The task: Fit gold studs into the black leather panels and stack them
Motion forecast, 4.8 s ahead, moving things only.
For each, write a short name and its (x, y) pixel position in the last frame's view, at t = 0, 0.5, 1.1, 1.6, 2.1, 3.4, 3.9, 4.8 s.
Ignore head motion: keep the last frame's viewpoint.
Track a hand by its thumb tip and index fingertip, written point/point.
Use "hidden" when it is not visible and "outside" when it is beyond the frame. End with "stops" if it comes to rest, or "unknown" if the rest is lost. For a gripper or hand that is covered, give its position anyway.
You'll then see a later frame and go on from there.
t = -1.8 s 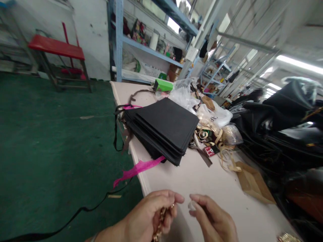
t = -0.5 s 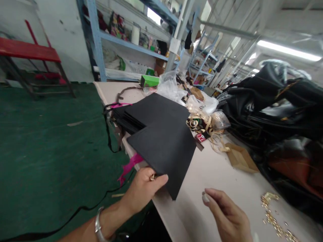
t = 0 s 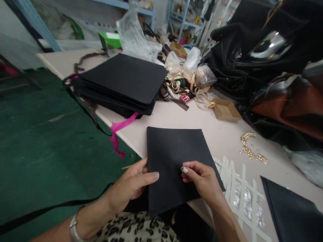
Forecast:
black leather panel: (179, 165) (186, 164) (184, 161) (187, 156) (206, 171) (200, 174) (195, 174) (195, 171)
small gold stud: (182, 169) (176, 157) (179, 158) hidden hidden hidden hidden hidden
left hand: (160, 174)/(162, 166) (170, 156)/(163, 160) (172, 158)/(163, 167) (175, 162)/(173, 162) (179, 189)/(200, 174) (191, 208)/(199, 184) (193, 200)/(199, 186) (192, 199)/(199, 187)
right hand: (182, 167)/(181, 167) (177, 158)/(175, 158) (179, 157)/(179, 159) (181, 154)/(184, 156) (225, 168)/(220, 164) (247, 152)/(246, 152) (207, 172)/(205, 173) (202, 177)/(201, 180)

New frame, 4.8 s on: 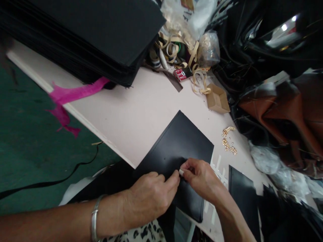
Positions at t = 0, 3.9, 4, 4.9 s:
black leather panel: (178, 167) (250, 200) stops
black leather panel: (96, 24) (161, 150) (164, 159) (169, 163)
left hand: (170, 194)/(178, 181) (148, 201)/(151, 204) (144, 219)/(148, 218) (163, 163)/(152, 166)
right hand: (183, 170)/(181, 174) (191, 159)/(187, 154) (184, 161)/(181, 156) (167, 155)/(166, 154)

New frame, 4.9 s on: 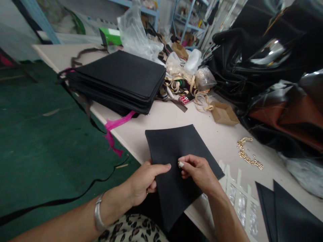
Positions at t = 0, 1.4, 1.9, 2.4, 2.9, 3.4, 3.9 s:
black leather panel: (181, 169) (206, 180) (203, 181) (200, 182) (198, 183) (196, 182) (194, 179)
left hand: (174, 166)/(167, 171) (171, 200)/(197, 185) unknown
right hand: (178, 162)/(178, 163) (242, 178)/(234, 170) (237, 145)/(239, 146) unknown

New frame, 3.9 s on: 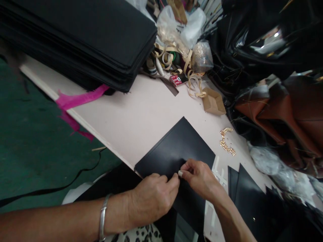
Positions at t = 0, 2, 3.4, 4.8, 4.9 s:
black leather panel: (179, 171) (241, 206) outside stops
handful of gold studs: hidden hidden (163, 180) (101, 177) (98, 174)
right hand: (182, 172)/(182, 174) (246, 167)/(246, 170) (177, 195)/(168, 185) (129, 156)/(122, 160) (129, 156)/(119, 161)

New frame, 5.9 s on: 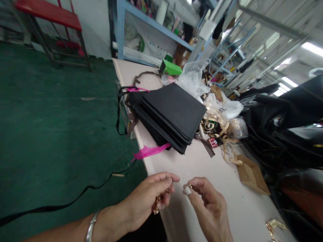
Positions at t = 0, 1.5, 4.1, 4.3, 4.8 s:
black leather panel: (176, 109) (176, 200) outside outside outside
small gold stud: (190, 186) (191, 209) hidden hidden hidden
left hand: (175, 182)/(179, 182) (156, 233)/(151, 238) outside outside outside
right hand: (189, 188)/(188, 187) (195, 209)/(191, 205) (277, 233)/(279, 233) (285, 239)/(281, 236) outside

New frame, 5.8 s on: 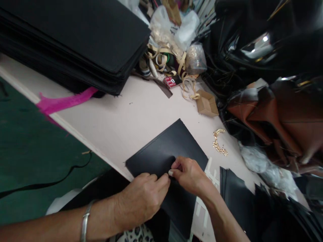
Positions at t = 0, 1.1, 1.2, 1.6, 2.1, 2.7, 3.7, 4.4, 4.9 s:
black leather panel: (169, 175) hidden hidden (249, 216) stops
black leather panel: (81, 30) (81, 30) (81, 30) (81, 30) (81, 30) (82, 27) (144, 173) (143, 169) (172, 163)
handful of gold studs: hidden (168, 194) (170, 196) (145, 182) (106, 158) (40, 119) hidden hidden hidden
small gold stud: hidden hidden hidden hidden (144, 130) hidden (144, 165) hidden hidden
left hand: (160, 198)/(169, 183) (175, 201)/(178, 172) (177, 204)/(179, 172) (163, 193)/(163, 165) (119, 148)/(132, 138) (28, 72)/(68, 80) (126, 174)/(132, 172) (130, 184)/(139, 172) (143, 184)/(174, 167)

